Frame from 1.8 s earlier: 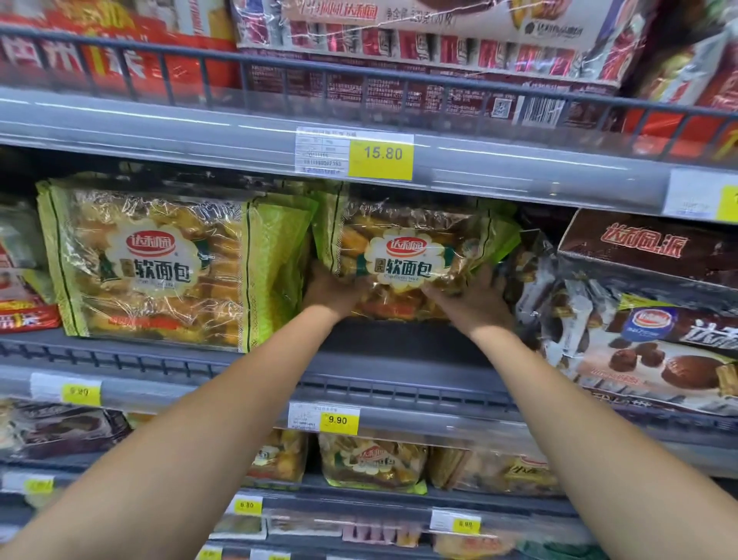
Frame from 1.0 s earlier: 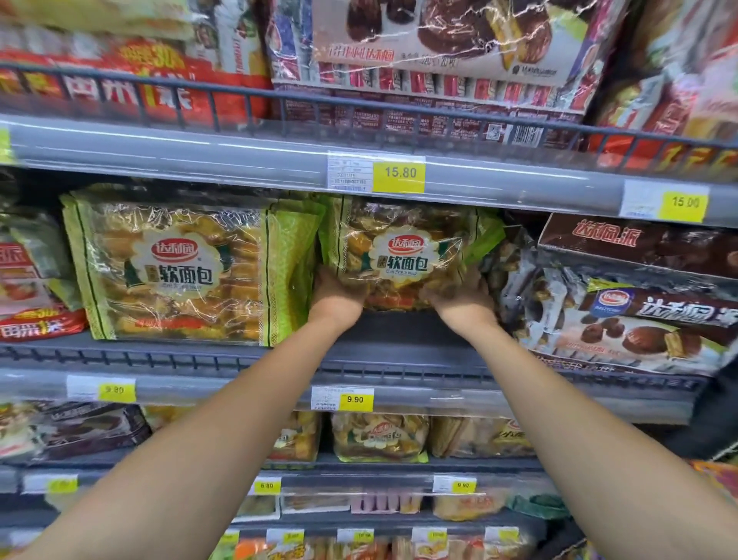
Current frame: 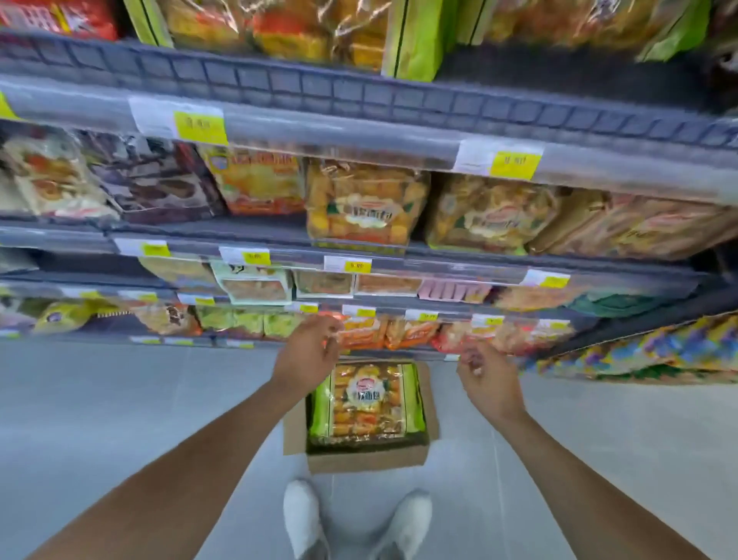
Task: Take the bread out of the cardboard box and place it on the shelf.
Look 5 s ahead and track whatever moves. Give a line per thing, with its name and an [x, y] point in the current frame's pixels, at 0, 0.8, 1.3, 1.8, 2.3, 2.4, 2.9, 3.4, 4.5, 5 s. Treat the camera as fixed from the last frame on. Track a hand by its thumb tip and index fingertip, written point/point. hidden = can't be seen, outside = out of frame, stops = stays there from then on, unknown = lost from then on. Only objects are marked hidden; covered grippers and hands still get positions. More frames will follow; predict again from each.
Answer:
green-edged soft bread pack: [366, 401] [367, 396] [368, 396] [370, 400] [365, 392] [365, 388] [416, 302] outside outside outside
left hand: [334, 338]/[342, 330] [333, 402]/[320, 403] [349, 390]/[335, 397] [360, 400]/[352, 391] [334, 392]/[334, 376] [328, 387]/[325, 367] [301, 286]/[296, 231] outside [563, 29]/outside [556, 47]/outside
right hand: [463, 361]/[459, 352] [407, 416]/[411, 406] [396, 406]/[406, 401] [396, 410]/[407, 403] [422, 390]/[431, 384] [432, 385]/[438, 383] [525, 340]/[529, 318] outside [682, 75]/outside [652, 56]/outside

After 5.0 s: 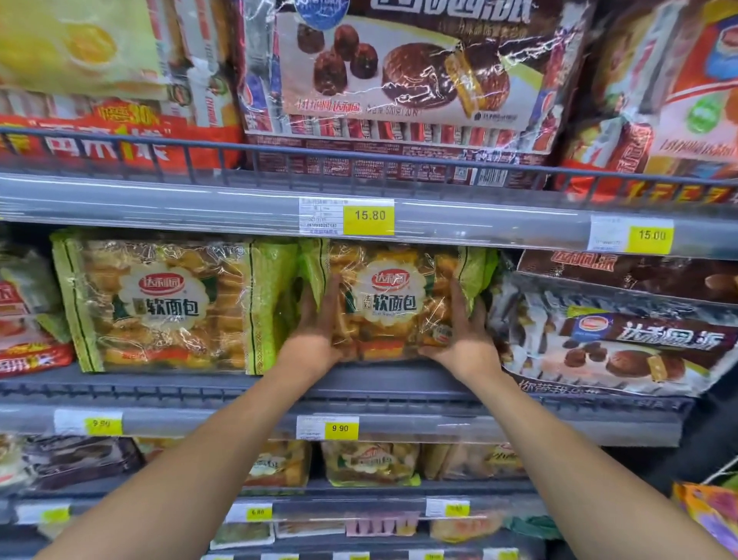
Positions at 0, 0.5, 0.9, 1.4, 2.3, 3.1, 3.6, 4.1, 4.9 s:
green-edged soft bread pack: [392, 299] [392, 295] [393, 295] [396, 296] [417, 289] stops
left hand: [354, 353]/[337, 273] [349, 339]/[339, 266] [355, 349]/[338, 268] [343, 354]/[335, 279] [209, 533]/[229, 505] outside outside outside outside
right hand: [418, 351]/[455, 277] [420, 339]/[449, 271] [422, 349]/[453, 274] [426, 354]/[456, 284] [338, 539]/[346, 505] outside outside outside outside

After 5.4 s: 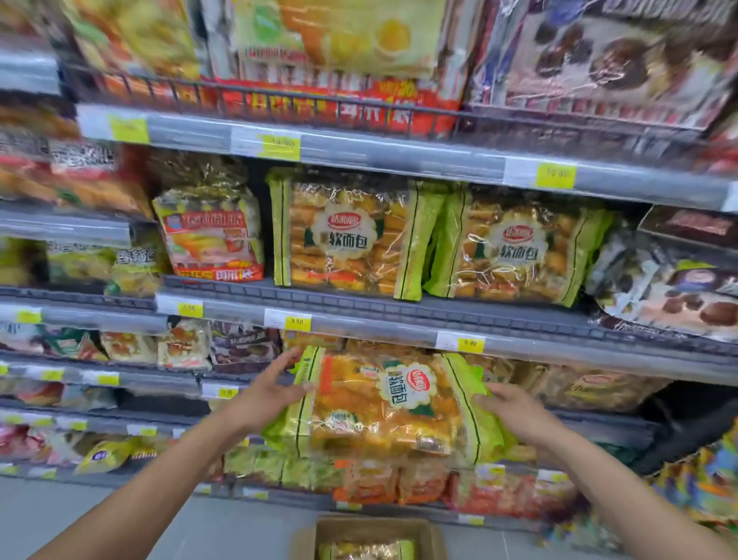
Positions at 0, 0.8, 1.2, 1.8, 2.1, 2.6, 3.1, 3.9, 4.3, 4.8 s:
green-edged soft bread pack with round sticker: [386, 404] [411, 335] [412, 332] [506, 318] [527, 262] [514, 262] [515, 264] [524, 263] stops
left hand: [313, 378]/[306, 348] [330, 282]/[328, 288] [316, 259]/[318, 267] [466, 281]/[427, 254] [481, 236]/[447, 220] [466, 251]/[437, 239] [487, 266]/[443, 263] [479, 291]/[439, 250] [419, 364]/[408, 309] [370, 437]/[358, 398]
right hand: [465, 391]/[474, 386] [534, 295]/[517, 317] [519, 326]/[509, 337] [594, 318]/[618, 316] [613, 261]/[636, 259] [581, 273]/[605, 274] [562, 286]/[612, 273] [552, 312]/[607, 285] [484, 374]/[531, 336] [432, 457]/[455, 420]

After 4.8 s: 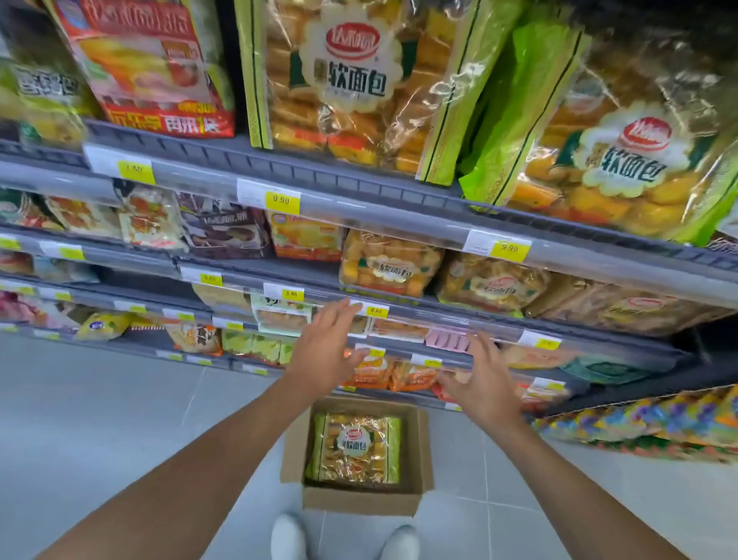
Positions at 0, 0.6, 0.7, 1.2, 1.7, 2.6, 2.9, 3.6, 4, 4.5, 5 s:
green-edged soft bread pack: [355, 448] [355, 448] [355, 448] [356, 445] [359, 445] [369, 383] [342, 346] [349, 48] [359, 61] [360, 65] [361, 85]
left hand: [368, 346]/[357, 302] [337, 428]/[326, 414] [336, 434]/[326, 422] [336, 442]/[327, 440] [327, 443]/[319, 439] [303, 381]/[297, 367] [250, 340]/[250, 309] [223, 34]/outside [251, 80]/[220, 20] [273, 127]/[251, 121] [276, 151]/[282, 162]
right hand: [437, 372]/[468, 335] [398, 441]/[412, 424] [396, 448]/[406, 434] [384, 450]/[396, 444] [389, 447]/[397, 445] [428, 409]/[426, 393] [429, 386]/[429, 362] [479, 98]/[521, 74] [462, 116]/[507, 90] [458, 136]/[492, 112] [405, 178]/[404, 167]

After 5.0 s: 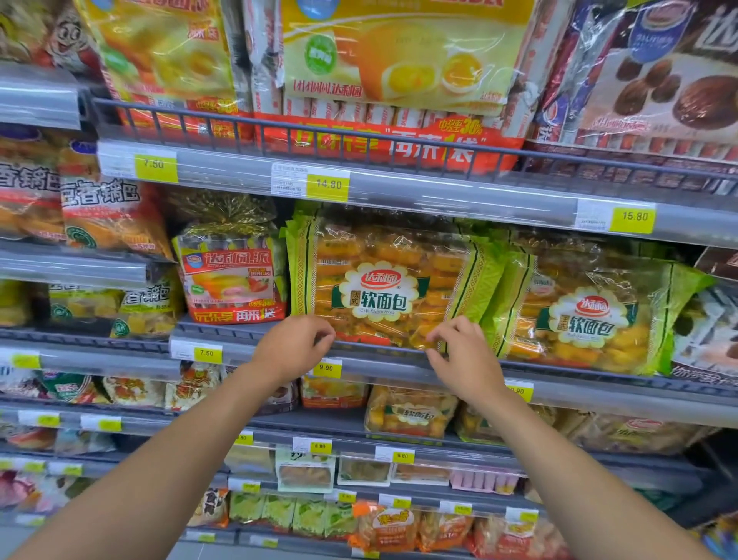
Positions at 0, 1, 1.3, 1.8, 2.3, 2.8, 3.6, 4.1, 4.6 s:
green-edged soft bread pack with round sticker: [593, 308] [593, 308] [593, 308] [593, 308] [593, 308] [557, 294] [539, 287] [533, 283] [532, 279]
green-edged soft bread pack: [389, 286] [384, 287] [384, 286] [385, 287] [371, 285] stops
left hand: [330, 336]/[333, 342] [362, 332]/[343, 268] [362, 323]/[346, 261] [363, 332]/[347, 263] [417, 338]/[417, 294] [547, 360]/[567, 307] [548, 344]/[555, 298] [541, 343]/[553, 296] [542, 342]/[553, 297]
right hand: [428, 347]/[425, 337] [403, 332]/[429, 283] [398, 330]/[422, 277] [401, 334]/[423, 278] [450, 339]/[459, 299] [601, 362]/[639, 315] [594, 360]/[640, 310] [599, 352]/[640, 307] [597, 349]/[635, 306]

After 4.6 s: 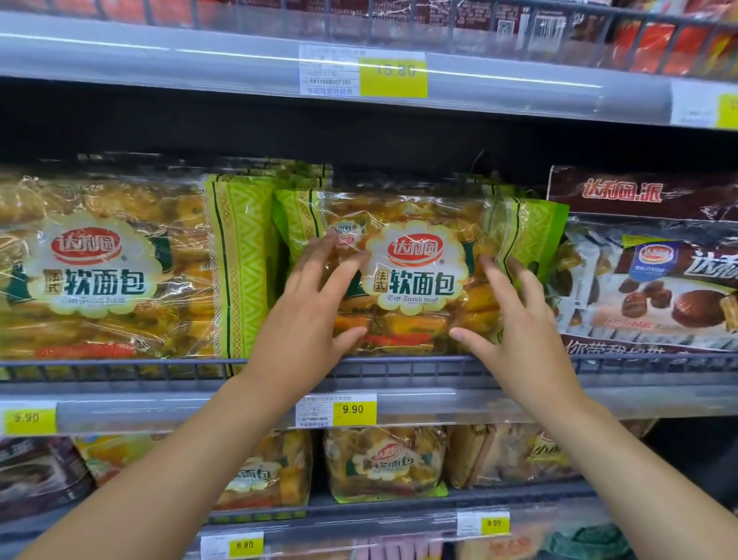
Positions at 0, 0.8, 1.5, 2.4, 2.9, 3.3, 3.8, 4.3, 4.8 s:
green-edged soft bread pack with round sticker: [415, 271] [433, 268] stops
small clear bag of soft bread: [259, 473] [259, 473] [252, 452] [259, 442] [242, 454] [242, 457] [242, 457] [242, 457] [250, 446]
small clear bag of soft bread with sticker: [386, 461] [386, 461] [386, 461] [386, 461] [386, 461] [386, 461] [388, 442] [389, 444] [382, 440]
left hand: [371, 325]/[367, 252] [315, 439]/[337, 412] [203, 448]/[185, 410] [229, 438]/[204, 400] [194, 457]/[180, 427] [323, 496]/[320, 453] [376, 411]/[348, 394] [377, 439]/[347, 409] [263, 458]/[194, 437]
right hand: [453, 327]/[487, 256] [433, 418]/[446, 375] [270, 500]/[306, 460] [279, 466]/[308, 441] [271, 481]/[309, 437] [374, 496]/[399, 469] [413, 465]/[431, 441] [411, 461]/[430, 429] [364, 469]/[434, 424]

